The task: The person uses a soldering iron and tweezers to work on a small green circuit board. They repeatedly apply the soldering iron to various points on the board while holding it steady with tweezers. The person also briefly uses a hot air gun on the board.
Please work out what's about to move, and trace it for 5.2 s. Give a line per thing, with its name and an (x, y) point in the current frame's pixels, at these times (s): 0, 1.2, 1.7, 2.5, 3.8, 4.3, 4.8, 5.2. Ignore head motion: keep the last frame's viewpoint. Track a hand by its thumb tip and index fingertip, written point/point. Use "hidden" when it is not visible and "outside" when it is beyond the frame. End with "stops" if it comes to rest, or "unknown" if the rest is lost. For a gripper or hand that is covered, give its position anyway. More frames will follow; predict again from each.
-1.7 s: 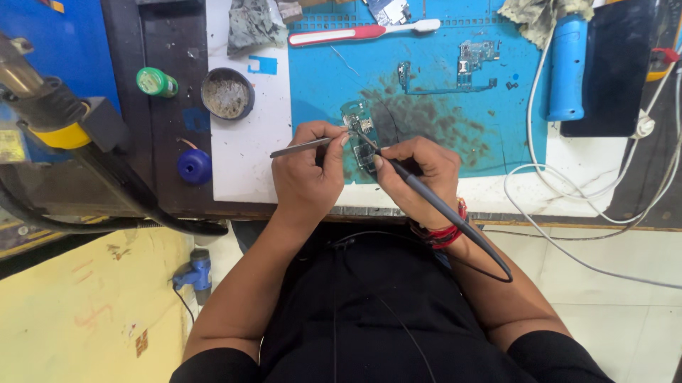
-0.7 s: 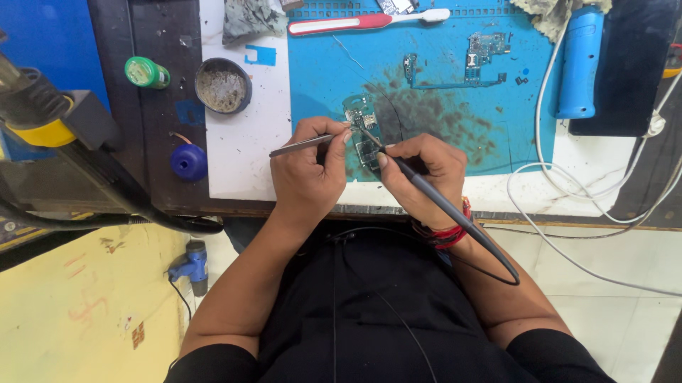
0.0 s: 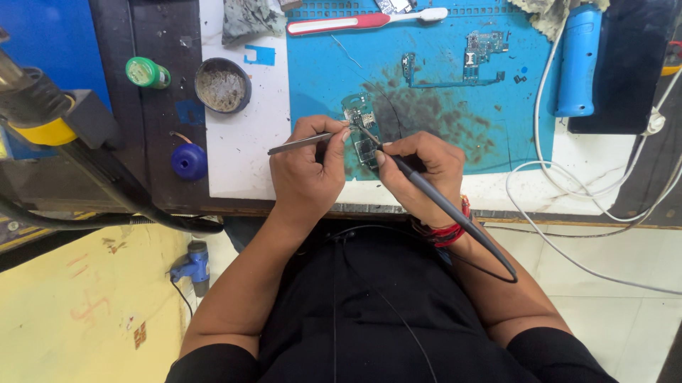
grey soldering iron: (425, 187) (428, 188) (427, 188) (432, 189) (430, 188) (439, 193) (444, 186) (451, 201)
right hand: (383, 153)/(390, 149) (383, 154)/(391, 149) (383, 154)/(391, 148) (385, 153)/(393, 148) (384, 153)/(392, 148) (393, 155)/(402, 154) (406, 151)/(416, 147) (415, 160)/(424, 160)

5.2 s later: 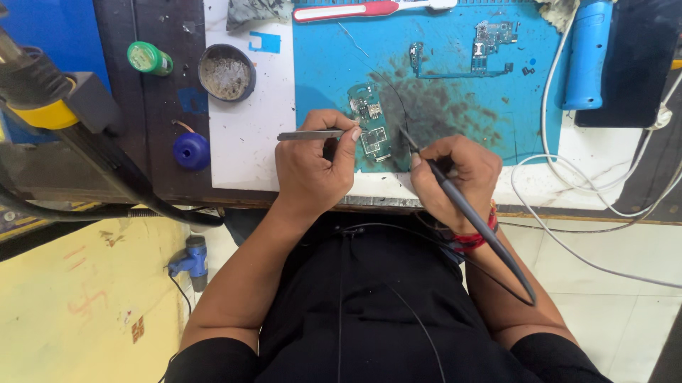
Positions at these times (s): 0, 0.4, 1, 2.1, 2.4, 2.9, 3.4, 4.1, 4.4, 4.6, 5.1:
grey soldering iron: (455, 197) (442, 189) (398, 168) (483, 133) (450, 129) (418, 144) (414, 161) hidden hidden hidden hidden
metal tweezers: (320, 134) (332, 141) (287, 139) (318, 140) (325, 126) (287, 126) (262, 130) (217, 213) (249, 224) (255, 220) (283, 195)
small green circuit board: (370, 123) (370, 123) (365, 99) (362, 92) (361, 89) (318, 56) stops
blue L-shaped circuit board: (480, 50) (480, 50) (480, 50) (454, 94) (440, 91) (404, 101) (385, 104) hidden hidden hidden (387, 117)
left hand: (356, 127)/(347, 127) (368, 137)/(356, 130) (325, 128)/(309, 120) (357, 137)/(348, 130) (354, 121)/(354, 113) (307, 118)/(301, 105) (288, 119)/(284, 110) (238, 214)/(253, 198) (270, 224)/(279, 209) (280, 218)/(289, 205) (307, 194)/(311, 189)
right hand: (419, 154)/(429, 154) (402, 152)/(413, 142) (369, 142)/(380, 105) (440, 108)/(497, 76) (425, 106)/(456, 70) (396, 119)/(408, 89) (409, 146)/(388, 121) unknown

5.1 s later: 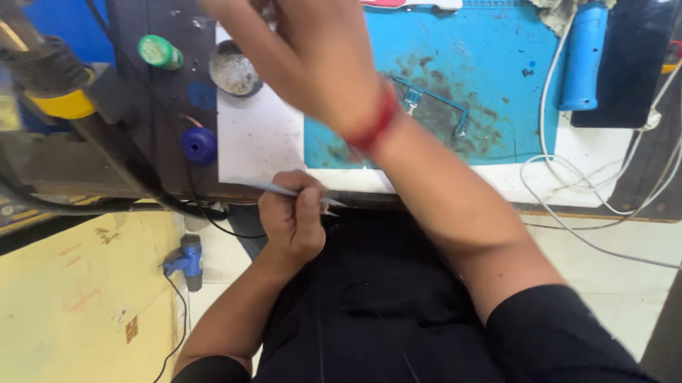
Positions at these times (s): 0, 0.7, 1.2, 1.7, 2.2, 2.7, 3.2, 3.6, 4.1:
metal tweezers: (293, 193) (424, 102) (396, 124) (431, 137) (511, 146) (416, 190) (372, 188) (376, 154) (364, 161)
black and yellow hot air gun: (67, 106) (67, 106) (67, 106) (64, 111) (65, 100) (31, 82) (348, 158) (383, 144) (358, 146)
left hand: (317, 191)/(319, 187) (190, 185)/(164, 179) (119, 168)/(113, 158) (131, 160)/(128, 157) (131, 154)/(102, 142) (129, 140)/(73, 125) (328, 209)/(287, 176) (366, 284)/(350, 275) (306, 212)/(270, 153)
right hand: (253, 54)/(261, 42) (406, 145)/(437, 98) (384, 131)/(386, 106) (421, 119)/(424, 118) (517, 126)/(487, 105) (393, 189)/(399, 182) (344, 188)/(348, 192) (352, 157)/(351, 147) (343, 179)/(353, 168)

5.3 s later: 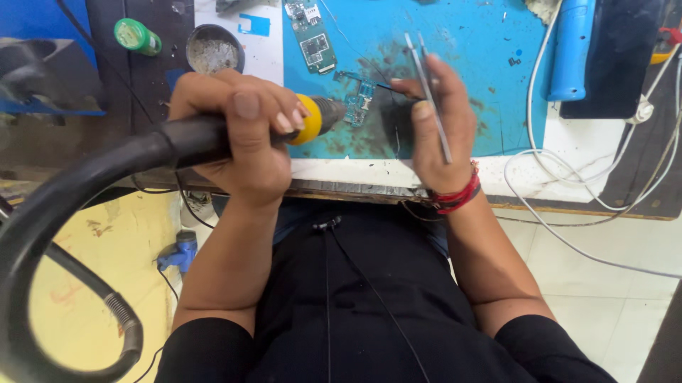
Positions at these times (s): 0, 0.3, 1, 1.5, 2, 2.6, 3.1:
metal tweezers: (429, 98) (438, 115) (421, 131) stops
left hand: (247, 100)/(243, 106) (258, 105)/(256, 113) stops
right hand: (410, 107)/(422, 68) (417, 115)/(422, 91) (396, 132)/(400, 121) stops

